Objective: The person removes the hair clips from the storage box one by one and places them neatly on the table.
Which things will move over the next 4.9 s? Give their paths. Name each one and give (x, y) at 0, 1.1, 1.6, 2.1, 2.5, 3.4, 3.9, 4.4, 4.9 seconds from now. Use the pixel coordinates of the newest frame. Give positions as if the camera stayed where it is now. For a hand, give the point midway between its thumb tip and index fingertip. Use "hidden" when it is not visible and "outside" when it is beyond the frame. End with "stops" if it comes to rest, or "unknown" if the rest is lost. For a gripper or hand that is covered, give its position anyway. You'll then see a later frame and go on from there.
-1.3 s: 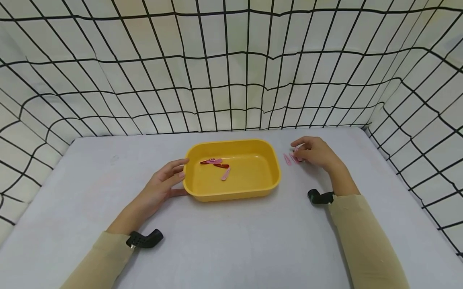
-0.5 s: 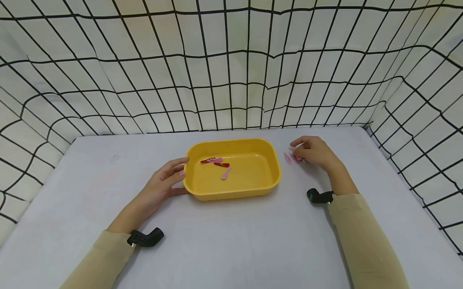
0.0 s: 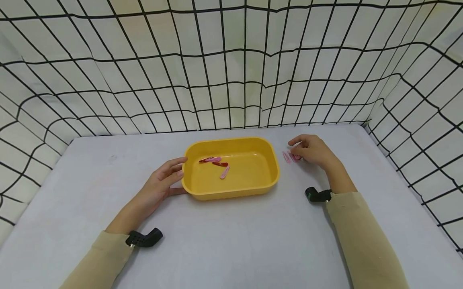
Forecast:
light pink hair clip: (224, 173) (224, 173) (224, 173) (224, 173) (224, 173) (224, 173) (234, 166) (246, 158) (259, 149)
right hand: (280, 148) (283, 146) (286, 146) (289, 144) (299, 143) (262, 141) (213, 177) (216, 169) (248, 149)

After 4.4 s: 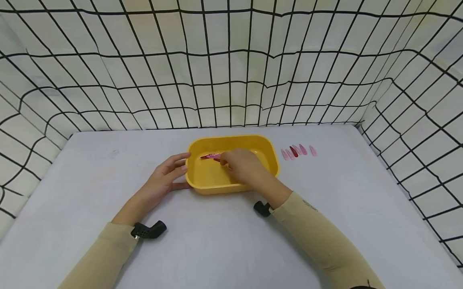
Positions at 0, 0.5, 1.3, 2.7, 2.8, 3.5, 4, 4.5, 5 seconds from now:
light pink hair clip: (248, 155) (261, 147) (315, 136) (317, 151) stops
right hand: (218, 166) (250, 146) (305, 132) (302, 141) (295, 138) (211, 137) (204, 156) (209, 166) (208, 166)

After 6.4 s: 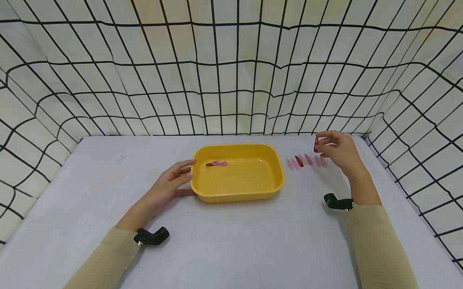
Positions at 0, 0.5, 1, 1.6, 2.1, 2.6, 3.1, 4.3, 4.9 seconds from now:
red hair clip: (316, 144) (328, 152) (331, 158) (329, 163) stops
bright pink hair clip: (221, 164) (221, 164) (221, 164) (221, 164) (221, 164) (221, 164) hidden (227, 171) (230, 165)
right hand: (306, 140) (318, 147) (320, 155) (322, 153) (291, 139) (219, 160) (208, 177) (221, 173) (228, 166)

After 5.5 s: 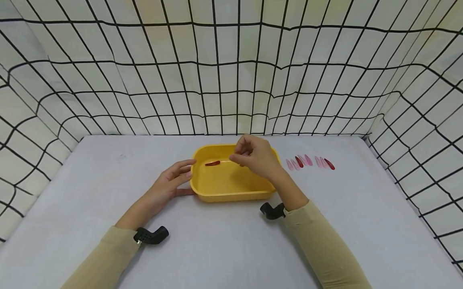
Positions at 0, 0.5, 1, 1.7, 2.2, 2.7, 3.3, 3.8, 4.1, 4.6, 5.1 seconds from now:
bright pink hair clip: (242, 155) (253, 146) (268, 144) (290, 141) (322, 135) (334, 136) (340, 132) (339, 143) (336, 152) (336, 159) (336, 162)
right hand: (225, 154) (233, 142) (241, 133) (285, 132) (317, 121) (329, 123) (327, 132) (329, 140) (326, 150) (325, 158) (327, 159)

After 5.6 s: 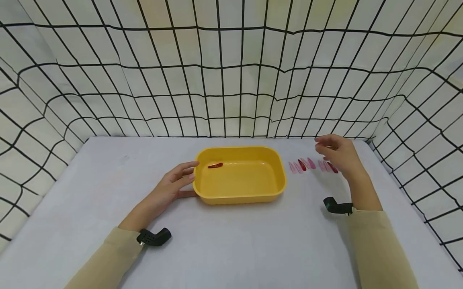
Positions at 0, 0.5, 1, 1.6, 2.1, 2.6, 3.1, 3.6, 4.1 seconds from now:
red hair clip: (216, 165) (216, 165) (216, 165) (215, 170) (214, 174) (215, 176) (222, 160) (276, 149) (315, 147)
right hand: (306, 144) (250, 143) (205, 159) (202, 172) (203, 177) (205, 176) (214, 161) (264, 149) (304, 143)

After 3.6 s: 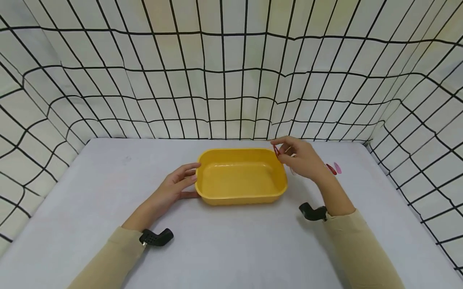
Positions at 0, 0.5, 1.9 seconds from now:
red hair clip: (276, 151) (315, 149) hidden
right hand: (266, 150) (304, 145) unknown

